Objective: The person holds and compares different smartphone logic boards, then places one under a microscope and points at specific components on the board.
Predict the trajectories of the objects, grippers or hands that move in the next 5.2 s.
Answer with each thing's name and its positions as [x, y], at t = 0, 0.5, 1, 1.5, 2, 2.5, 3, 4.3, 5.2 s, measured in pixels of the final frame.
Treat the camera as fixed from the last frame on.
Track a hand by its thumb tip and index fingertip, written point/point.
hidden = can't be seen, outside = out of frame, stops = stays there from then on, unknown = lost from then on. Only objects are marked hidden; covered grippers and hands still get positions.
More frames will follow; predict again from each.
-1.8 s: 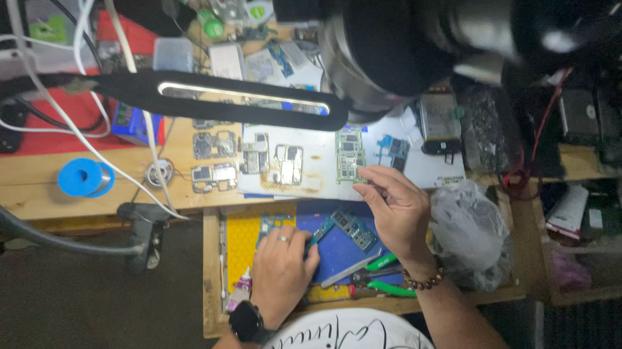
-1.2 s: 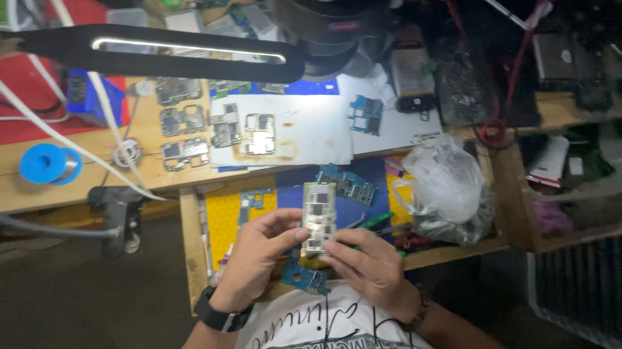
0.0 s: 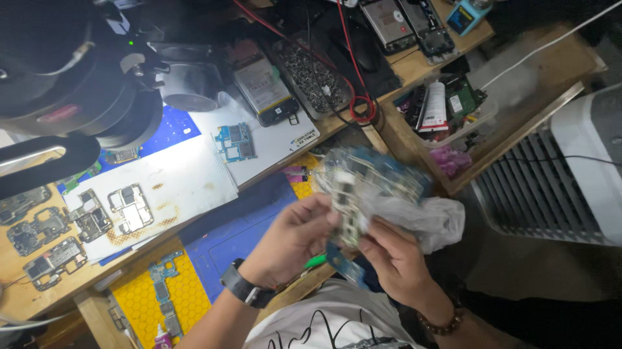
green and silver rectangular logic board: [347, 208] [335, 226] [327, 201] [308, 191] [333, 189] [453, 140] [506, 152] hidden hidden
blue L-shaped logic board: [377, 173] [374, 200] [372, 178] [350, 159] [364, 166] [494, 127] [543, 136] hidden hidden
translucent white plastic bag of boards: [403, 208] [378, 211] [366, 216] [362, 215] [373, 226] [365, 203] [373, 184] [334, 205] [341, 207]
left hand: [336, 218]/[348, 208] [324, 235]/[334, 224] [316, 210]/[327, 205] [298, 204]/[309, 197] [314, 211]/[316, 211] [324, 208]/[311, 195] [281, 201]/[281, 180] [285, 277]/[297, 249] [370, 275]/[361, 235]
right hand: [362, 242]/[357, 223] [371, 204]/[372, 189] [373, 224]/[367, 211] [381, 238]/[370, 203] [336, 200]/[336, 187] [463, 149]/[448, 146] [532, 173]/[522, 172] [359, 218]/[362, 214] [364, 230]/[364, 194]

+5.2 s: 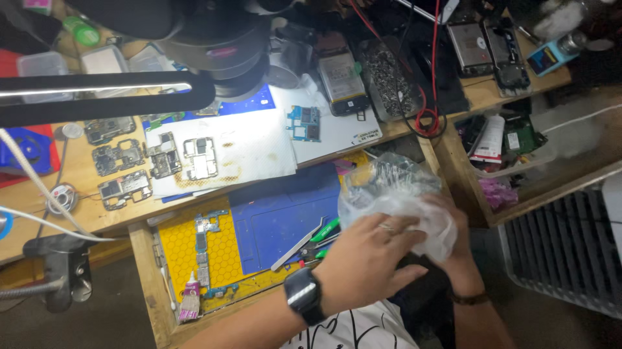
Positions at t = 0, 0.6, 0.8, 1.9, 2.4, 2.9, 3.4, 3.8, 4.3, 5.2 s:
translucent white plastic bag of boards: [394, 206] [434, 187] [432, 185] [501, 198] [504, 125] [489, 116] [492, 116] [479, 114] hidden hidden
left hand: [414, 276]/[413, 235] [401, 177]/[413, 159] [399, 164]/[424, 147] [445, 251]/[452, 208] [316, 265]/[317, 248] [270, 261]/[269, 247] [262, 267]/[260, 258] [263, 263]/[261, 256] [167, 292]/[163, 283] [194, 278]/[182, 282]
right hand: [407, 234]/[417, 199] [441, 191]/[438, 169] [425, 219]/[432, 175] [490, 212]/[506, 179] [491, 152]/[496, 126] [473, 143]/[484, 113] [481, 134]/[477, 120] [466, 141]/[471, 118] [385, 195]/[389, 181] [216, 233]/[211, 214]

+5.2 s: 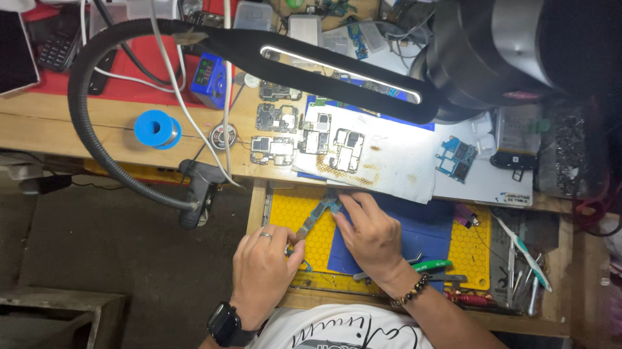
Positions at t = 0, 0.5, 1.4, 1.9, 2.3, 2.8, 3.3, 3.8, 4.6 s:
long narrow blue logic board: [311, 221] [322, 227] [334, 215] [335, 213] [336, 212] [353, 200] [367, 197] [352, 233] [326, 250]
left hand: [300, 244]/[290, 242] [310, 245]/[299, 237] [308, 220]/[306, 205] [309, 218]/[307, 202] [309, 212]/[308, 192] [333, 180]/[328, 156] [354, 171]/[349, 149] [337, 209]/[331, 191] [283, 154]/[272, 140]
right hand: [335, 215]/[341, 197] [351, 225]/[362, 203] [379, 232]/[379, 220] [378, 233]/[378, 224] [374, 237]/[374, 229] [375, 237]/[366, 246] [376, 235]/[367, 244] [357, 270]/[351, 261] [326, 264]/[333, 257]

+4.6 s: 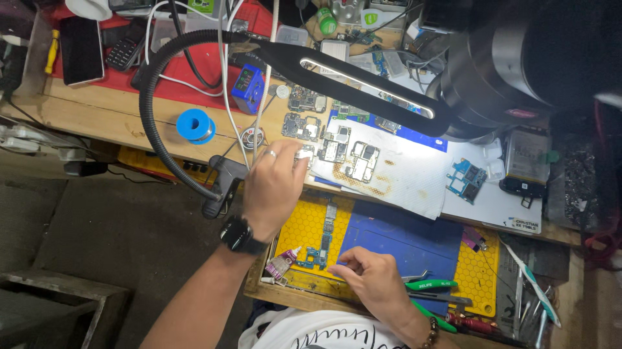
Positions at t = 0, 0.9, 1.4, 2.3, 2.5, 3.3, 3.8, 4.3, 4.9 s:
gray shielded phone logic board: [307, 100] [318, 102] [373, 161] [430, 153] [430, 155] [441, 155] [443, 155] [440, 164] [325, 251]
left hand: [307, 157]/[299, 143] [311, 107]/[303, 95] [353, 150]/[359, 144] [410, 173]/[419, 154] [407, 176]/[418, 154] [415, 179]/[427, 153] [417, 177]/[429, 151] [393, 172]/[411, 147] [312, 120]/[309, 96]
right hand: [333, 268]/[341, 262] [344, 276]/[347, 270] [390, 226]/[399, 206] [418, 171]/[434, 159] [417, 172]/[432, 160] [423, 172]/[440, 159] [424, 170]/[441, 157] [424, 182]/[444, 172] [325, 275]/[332, 258]

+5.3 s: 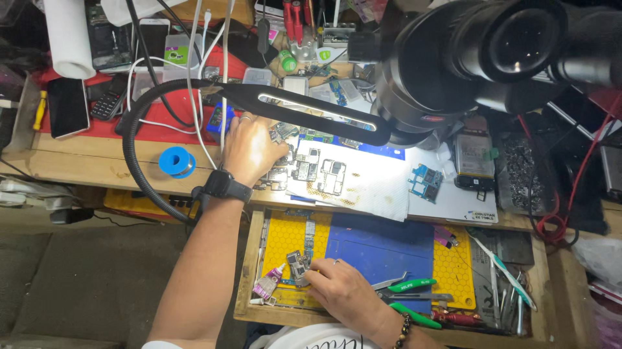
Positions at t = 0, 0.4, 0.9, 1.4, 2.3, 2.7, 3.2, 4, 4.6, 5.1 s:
dark phone logic board with black chips: [283, 132] [284, 138] [327, 193] [370, 196] [384, 168] [388, 165] [391, 161] [390, 164] [351, 226] [299, 260]
left hand: [283, 147]/[270, 124] [288, 152]/[269, 133] [319, 210]/[310, 172] [357, 214]/[351, 172] [369, 177]/[371, 172] [372, 173]/[374, 167] [376, 172]/[376, 166] [376, 172]/[377, 166] [306, 204]/[306, 193] [264, 198]/[265, 188]
right hand: [311, 294]/[308, 281] [312, 278]/[313, 270] [341, 235]/[348, 218] [370, 216]/[384, 188] [389, 177]/[394, 167] [393, 176]/[397, 167] [396, 172]/[401, 162] [395, 175]/[399, 166] [365, 223]/[366, 212] [303, 257]/[299, 240]

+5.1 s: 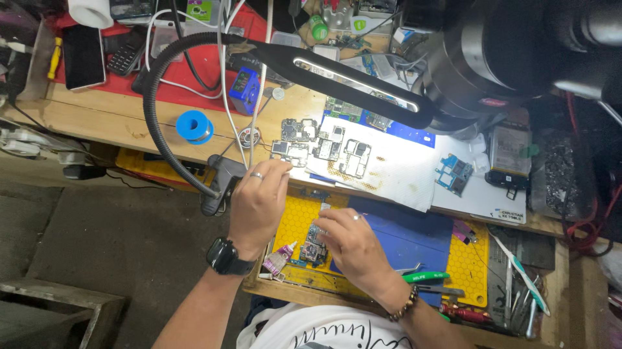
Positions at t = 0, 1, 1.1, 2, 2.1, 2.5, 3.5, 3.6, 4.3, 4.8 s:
gray notched phone logic board: [299, 129] [294, 115] [298, 114] [392, 164] [410, 155] [419, 153] stops
left hand: [286, 176]/[288, 166] [283, 119]/[289, 103] [285, 117]/[289, 101] [373, 154]/[380, 140] [379, 157]/[385, 143] [400, 164]/[412, 148] [403, 160]/[413, 148] [405, 160]/[415, 148] [412, 156]/[420, 146] [414, 154]/[418, 148]
right hand: [320, 240]/[318, 222] [321, 273]/[314, 235] [321, 272]/[315, 235] [404, 185]/[420, 164] [417, 176]/[436, 160] [417, 168]/[438, 159] stops

